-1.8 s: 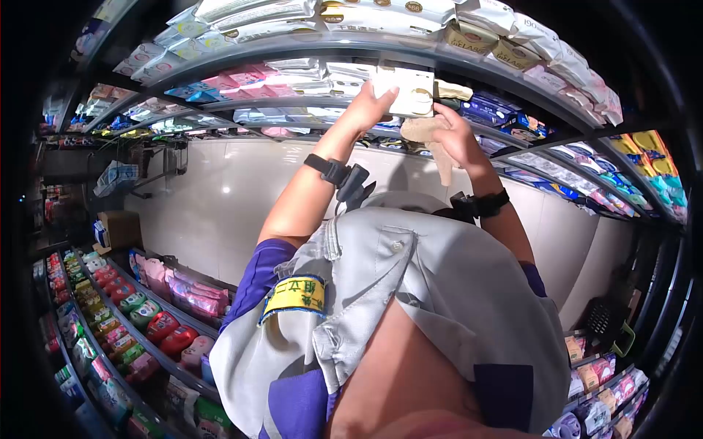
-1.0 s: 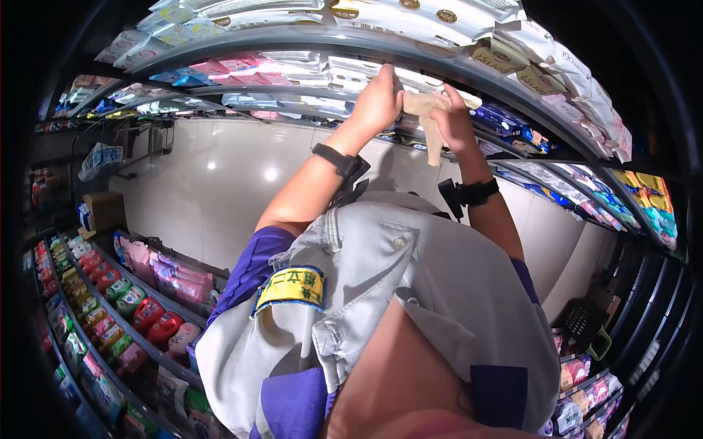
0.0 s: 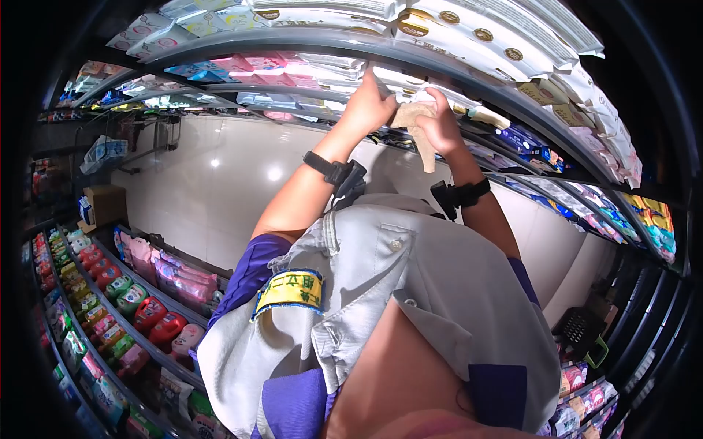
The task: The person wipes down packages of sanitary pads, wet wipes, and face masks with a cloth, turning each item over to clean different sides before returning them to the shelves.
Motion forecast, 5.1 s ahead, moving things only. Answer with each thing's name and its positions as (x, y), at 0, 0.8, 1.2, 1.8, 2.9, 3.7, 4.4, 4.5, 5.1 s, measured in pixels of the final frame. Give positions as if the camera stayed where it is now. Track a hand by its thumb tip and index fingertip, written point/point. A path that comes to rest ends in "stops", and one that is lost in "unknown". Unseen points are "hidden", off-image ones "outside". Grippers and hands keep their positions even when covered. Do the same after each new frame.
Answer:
beige cleaning cloth: (414, 119) (418, 158) (461, 202) (515, 223) (503, 241) (530, 216) (533, 199) (544, 203) (523, 210)
white and gold sanitary pad pack: (399, 83) (399, 119) (449, 157) (497, 231) (530, 217) (495, 221) (501, 215) (504, 220) (496, 229)
left hand: (395, 96)/(368, 64) (386, 118)/(396, 112) (433, 153)/(442, 130) (484, 228)/(495, 186) (471, 218)/(499, 186) (477, 208)/(501, 188) (460, 199)/(494, 205) (466, 206)/(492, 215) (471, 204)/(497, 219)
right hand: (415, 115)/(425, 89) (429, 158)/(435, 140) (479, 208)/(482, 190) (503, 233)/(520, 233) (504, 258)/(500, 251) (525, 239)/(530, 225) (537, 223)/(540, 205) (547, 224)/(553, 206) (530, 229)/(532, 212)

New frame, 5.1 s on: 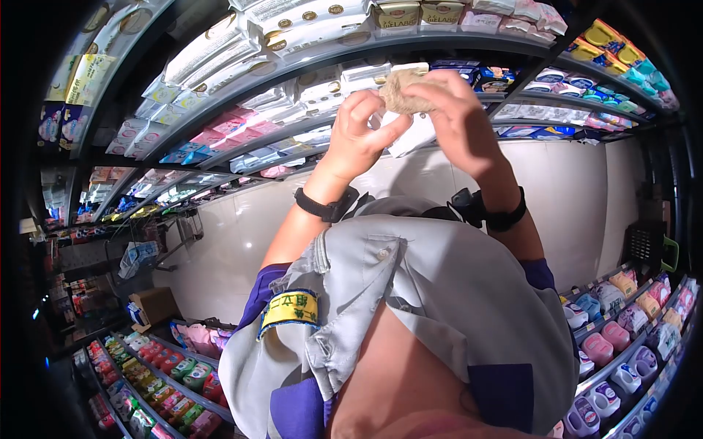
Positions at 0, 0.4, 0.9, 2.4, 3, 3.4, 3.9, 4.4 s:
beige cleaning cloth: (406, 92) (457, 82) (413, 82) (351, 111) (333, 105) (326, 104) (293, 118) (287, 113)
white and gold sanitary pad pack: (408, 127) (384, 96) (340, 105) (298, 96) (297, 89) (292, 91) stops
left hand: (388, 127)/(408, 121) (382, 117)/(359, 83) (337, 104)/(340, 84) (299, 96)/(310, 91) (301, 91)/(309, 93) (304, 97)/(309, 97) (266, 110)/(258, 106) (261, 109)/(245, 102)
right hand: (434, 105)/(412, 87) (466, 73)/(458, 54) (422, 85)/(413, 63) (357, 111)/(350, 90) (338, 104)/(332, 89) (332, 102)/(323, 87) (299, 116)/(288, 101) (294, 111)/(286, 96)

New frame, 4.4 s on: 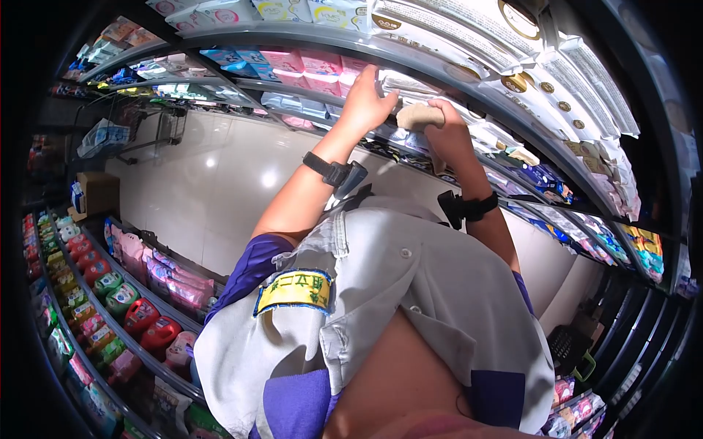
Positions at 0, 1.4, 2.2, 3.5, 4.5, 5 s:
beige cleaning cloth: (420, 117) (436, 132) (555, 176) (622, 244) (634, 268) (634, 263)
left hand: (395, 90)/(377, 64) (426, 118)/(426, 113) (549, 173)/(561, 152) (618, 253)/(630, 246) (633, 272)/(641, 264) (628, 269)/(638, 263)
right hand: (430, 124)/(431, 100) (459, 139)/(461, 125) (561, 178)/(559, 166) (619, 243)/(622, 242) (634, 265)/(634, 262) (631, 266)/(636, 260)

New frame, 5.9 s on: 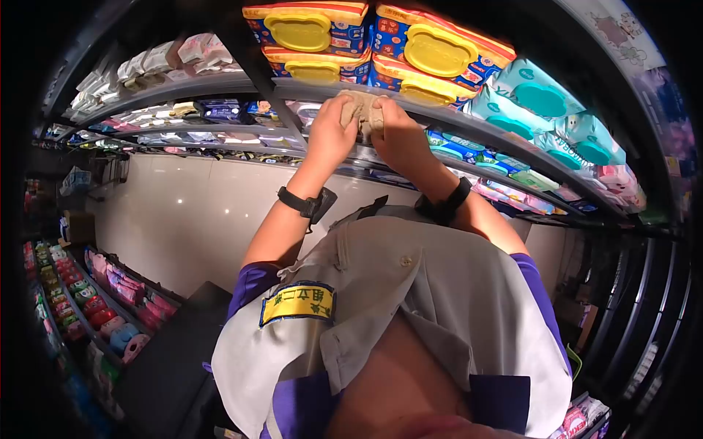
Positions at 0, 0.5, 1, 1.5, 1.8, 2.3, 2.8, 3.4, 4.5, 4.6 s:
beige cleaning cloth: (361, 112) (418, 118) (482, 117) (467, 112) (463, 121) (476, 115) (458, 121) (471, 126) (477, 137) (478, 144)
blue and orange wet wipes pack with yellow lid: (442, 47) (442, 47) (442, 47) (445, 46) (445, 47) (443, 48) (443, 50) (452, 57) (454, 71) (454, 82)
left hand: (354, 116)/(348, 95) (417, 138)/(423, 108) (404, 68)/(371, 30) (406, 49)/(368, 17) (435, 72)/(409, 24) (411, 57)/(395, 34) (409, 50)/(399, 40) (424, 72)/(412, 70) (413, 112)/(389, 35) (419, 122)/(394, 46)
right hand: (377, 126)/(378, 102) (419, 130)/(423, 99) (474, 117)/(486, 94) (462, 111)/(472, 88) (457, 127)/(472, 96) (471, 120)/(488, 88) (459, 130)/(465, 95) (459, 126)/(480, 98) (465, 128)/(487, 111) (467, 131)/(487, 114)

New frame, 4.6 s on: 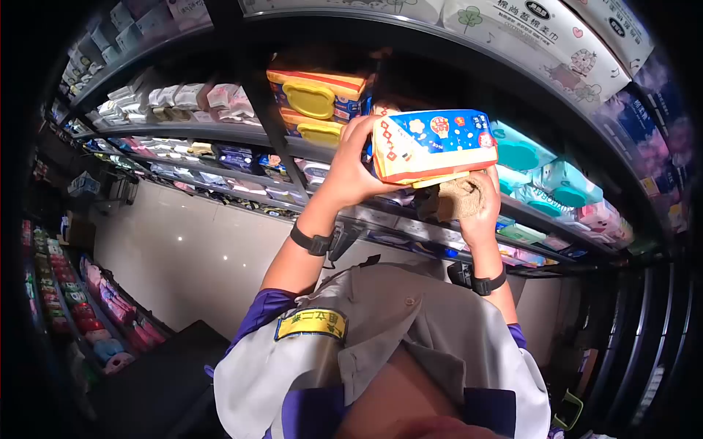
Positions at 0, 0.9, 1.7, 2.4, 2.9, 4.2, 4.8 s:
beige cleaning cloth: (456, 200) (511, 242) (470, 257) (482, 225) (457, 222) (498, 221) (500, 226)
blue and orange wet wipes pack with yellow lid: (434, 147) (444, 236) (484, 263) (451, 240) (434, 241) (438, 238) (432, 239)
left hand: (404, 183)/(386, 117) (431, 264)/(408, 213) (461, 277)/(455, 223) (435, 259)/(432, 202) (428, 259)/(431, 204) (412, 257)/(409, 198) (403, 264)/(392, 197)
right hand: (446, 189)/(463, 173) (506, 245)/(524, 223) (486, 256)/(485, 234) (493, 232)/(488, 211) (462, 231)/(454, 215) (497, 226)/(502, 211) (492, 232)/(497, 208)

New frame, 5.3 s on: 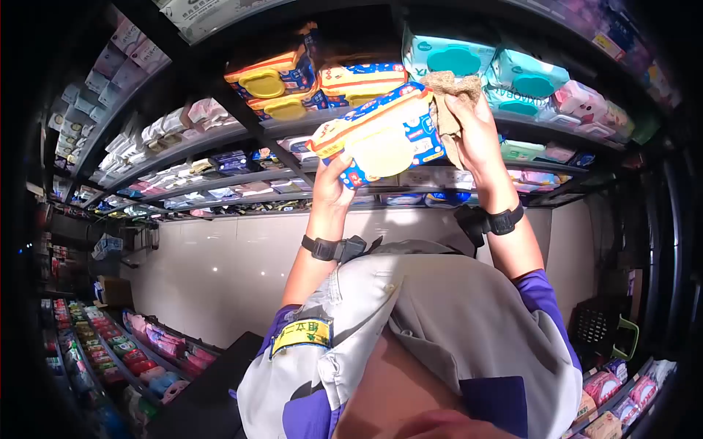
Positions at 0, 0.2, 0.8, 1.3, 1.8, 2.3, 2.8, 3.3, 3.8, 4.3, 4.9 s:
beige cleaning cloth: (453, 103) (447, 103) (424, 135) (379, 150) (462, 104) (461, 114) (381, 180) (366, 169) (428, 161) (404, 142) (387, 96)
blue and orange wet wipes pack with yellow lid: (379, 135) (382, 134) (373, 127) (378, 117) (381, 121) (382, 120) (383, 105) (380, 99) (365, 115) (369, 89) (353, 49)
left hand: (351, 153)/(347, 123) (351, 145)/(359, 120) (352, 137)/(358, 117) (339, 139)/(361, 127) (335, 135)/(368, 128) (337, 140)/(371, 126) (346, 128)/(386, 117) (335, 129)/(373, 117) (335, 131)/(335, 101) (330, 110)/(307, 63) (301, 67)/(294, 33)
right hand: (449, 94)/(446, 76) (438, 116)/(447, 91) (431, 160)/(427, 140) (369, 198)/(361, 186) (461, 119)/(466, 94) (462, 115)/(467, 94) (393, 195)/(378, 188) (378, 173)/(363, 160) (413, 130)/(430, 91) (409, 125)/(418, 82) (387, 88)/(405, 43)

